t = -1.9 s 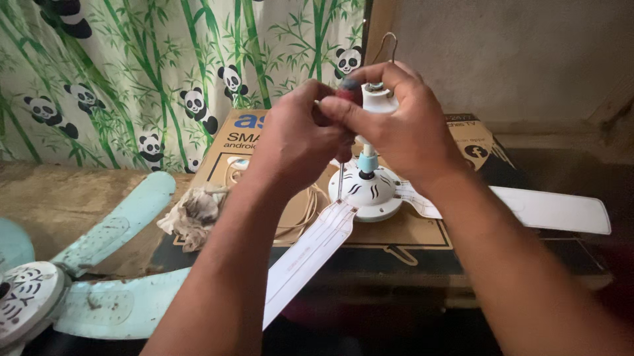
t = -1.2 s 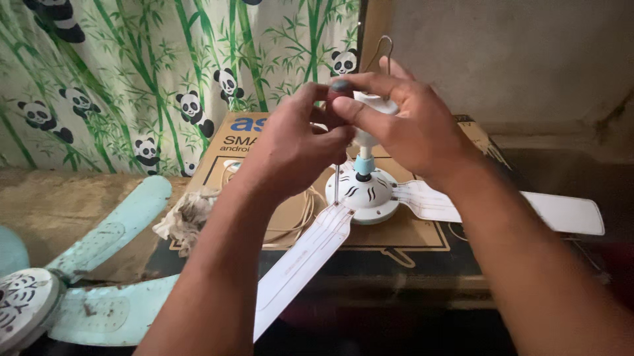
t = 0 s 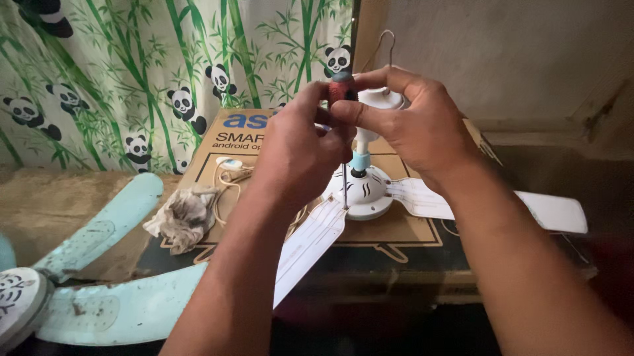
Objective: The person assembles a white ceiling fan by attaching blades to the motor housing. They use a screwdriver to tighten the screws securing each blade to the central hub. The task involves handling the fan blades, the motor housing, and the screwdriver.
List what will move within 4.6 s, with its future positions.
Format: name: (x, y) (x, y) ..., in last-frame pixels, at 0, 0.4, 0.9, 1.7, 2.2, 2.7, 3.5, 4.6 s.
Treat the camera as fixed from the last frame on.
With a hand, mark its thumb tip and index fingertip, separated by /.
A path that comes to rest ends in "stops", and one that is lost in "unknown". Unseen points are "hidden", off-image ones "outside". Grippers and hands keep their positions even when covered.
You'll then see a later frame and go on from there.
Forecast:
red-handled screwdriver: (343, 129) (345, 132) (345, 134) (358, 137) (359, 135) (364, 129) (352, 135) (359, 131)
left hand: (348, 119)/(342, 103) (350, 119)/(345, 100) (351, 119)/(347, 105) (362, 146)/(352, 108) (369, 144)/(344, 117) (368, 146)/(360, 133) (371, 144)/(349, 132) (370, 138)/(350, 119)
right hand: (341, 114)/(344, 94) (340, 114)/(345, 93) (340, 118)/(347, 100) (347, 123)/(348, 107) (361, 119)/(355, 101) (366, 99)/(358, 86) (351, 97)/(356, 100) (363, 82)/(358, 91)

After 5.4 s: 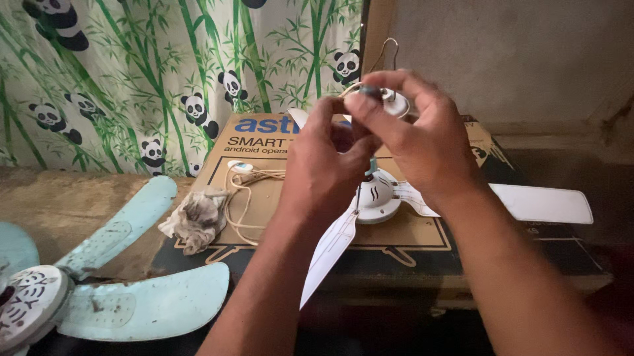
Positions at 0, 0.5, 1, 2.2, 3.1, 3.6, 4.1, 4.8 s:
left hand: (376, 136)/(358, 111) (376, 134)/(355, 113) (377, 129)/(358, 109) (383, 125)/(353, 120) (374, 125)/(363, 110) stops
right hand: (365, 101)/(367, 95) (365, 113)/(366, 92) (357, 110)/(368, 90) (361, 116)/(375, 101) (362, 107)/(365, 99) (361, 102)/(362, 103) (361, 106)/(368, 96) (368, 102)/(364, 97)

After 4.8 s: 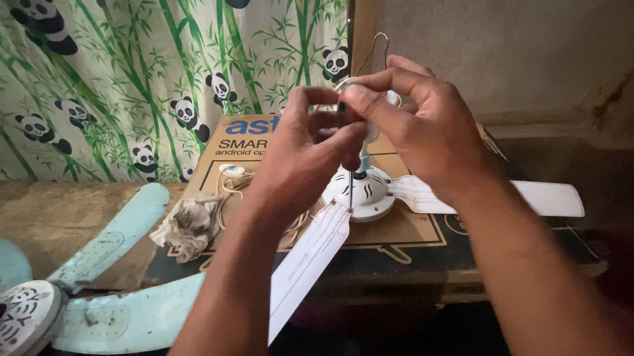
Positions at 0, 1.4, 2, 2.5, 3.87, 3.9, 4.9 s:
red-handled screwdriver: (350, 136) (307, 131) (310, 155) (303, 153) (250, 145) (254, 145) (319, 132)
left hand: (365, 124)/(342, 102) (320, 119)/(291, 100) (321, 157)/(304, 132) (314, 150)/(298, 132) (260, 137)/(241, 114) (265, 135)/(245, 111) (330, 124)/(314, 102)
right hand: (357, 98)/(354, 92) (347, 212)/(352, 200) (351, 207)/(355, 203) (351, 199)/(351, 197) (332, 208)/(334, 201) (339, 205)/(342, 197) (344, 197)/(343, 190)

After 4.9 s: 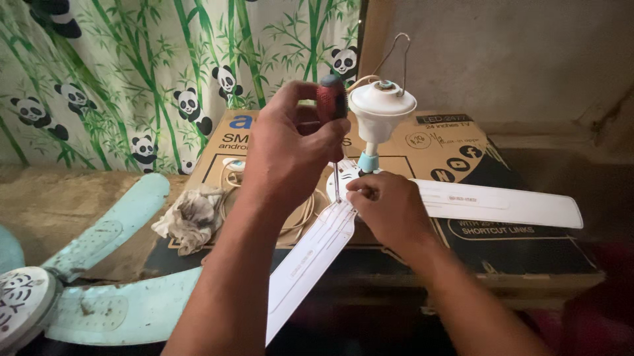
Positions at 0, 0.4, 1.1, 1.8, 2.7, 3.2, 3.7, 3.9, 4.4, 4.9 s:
left hand: (346, 121)/(330, 98) (352, 121)/(338, 96) (350, 111)/(334, 81) (347, 113)/(332, 95) (361, 113)/(337, 109) (353, 119)/(333, 93) (345, 121)/(333, 84) (357, 119)/(336, 95) (346, 125)/(335, 97) (353, 127)/(329, 119)
right hand: (351, 196)/(349, 189) (349, 181)/(341, 175) (336, 181)/(334, 175) (330, 176)/(336, 172) (331, 174)/(333, 173) (330, 177)/(333, 178) (335, 174)/(333, 170) (337, 174)/(336, 174) (336, 177)/(333, 176) (334, 178)/(335, 176)

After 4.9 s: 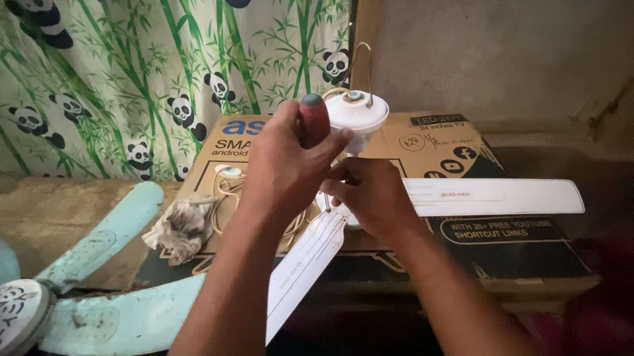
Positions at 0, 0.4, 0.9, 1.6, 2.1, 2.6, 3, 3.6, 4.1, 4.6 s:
left hand: (343, 137)/(318, 128) (336, 142)/(322, 122) (334, 158)/(321, 144) (336, 139)/(323, 123) (336, 147)/(322, 133) (342, 148)/(318, 140) (339, 148)/(323, 137) (337, 157)/(326, 131) (343, 148)/(314, 142) (334, 147)/(325, 135)
right hand: (326, 186)/(328, 184) (327, 183)/(331, 183) (329, 182)/(328, 182) (332, 179)/(325, 180) (329, 182)/(328, 185) (328, 182)/(333, 183) (329, 182)/(326, 185) (332, 183)/(331, 186) (329, 175)/(327, 170) (325, 178)/(322, 177)

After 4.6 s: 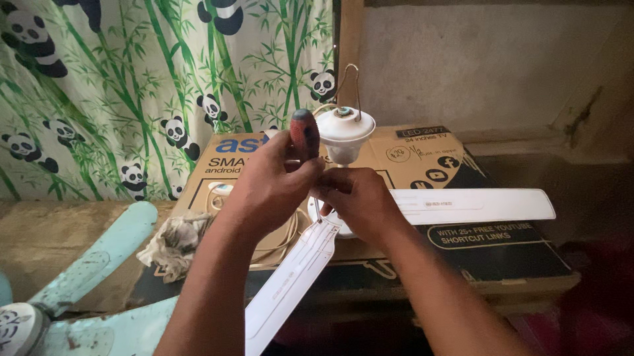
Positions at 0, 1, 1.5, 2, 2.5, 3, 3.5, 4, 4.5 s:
red-handled screwdriver: (309, 155) (313, 152) (310, 152) (310, 152) (303, 150) (332, 150) (331, 152) (333, 154) (348, 151)
white ceiling fan: (339, 201) (340, 202) (339, 201) (341, 206) (341, 206) (362, 212) (367, 211) (367, 210) (373, 209)
left hand: (319, 161)/(311, 149) (317, 157)/(308, 142) (318, 152)/(312, 143) (324, 154)/(301, 149) (316, 145)/(294, 92) (340, 134)/(340, 94) (348, 120)/(324, 98) (351, 112)/(332, 95) (363, 113)/(356, 98)
right hand: (313, 190)/(311, 189) (316, 193)/(316, 190) (314, 190)/(317, 191) (332, 145)/(315, 165) (329, 125)/(350, 84) (352, 146)/(363, 110) (373, 122)/(379, 110) (383, 118)/(380, 111) (390, 118)/(388, 109)

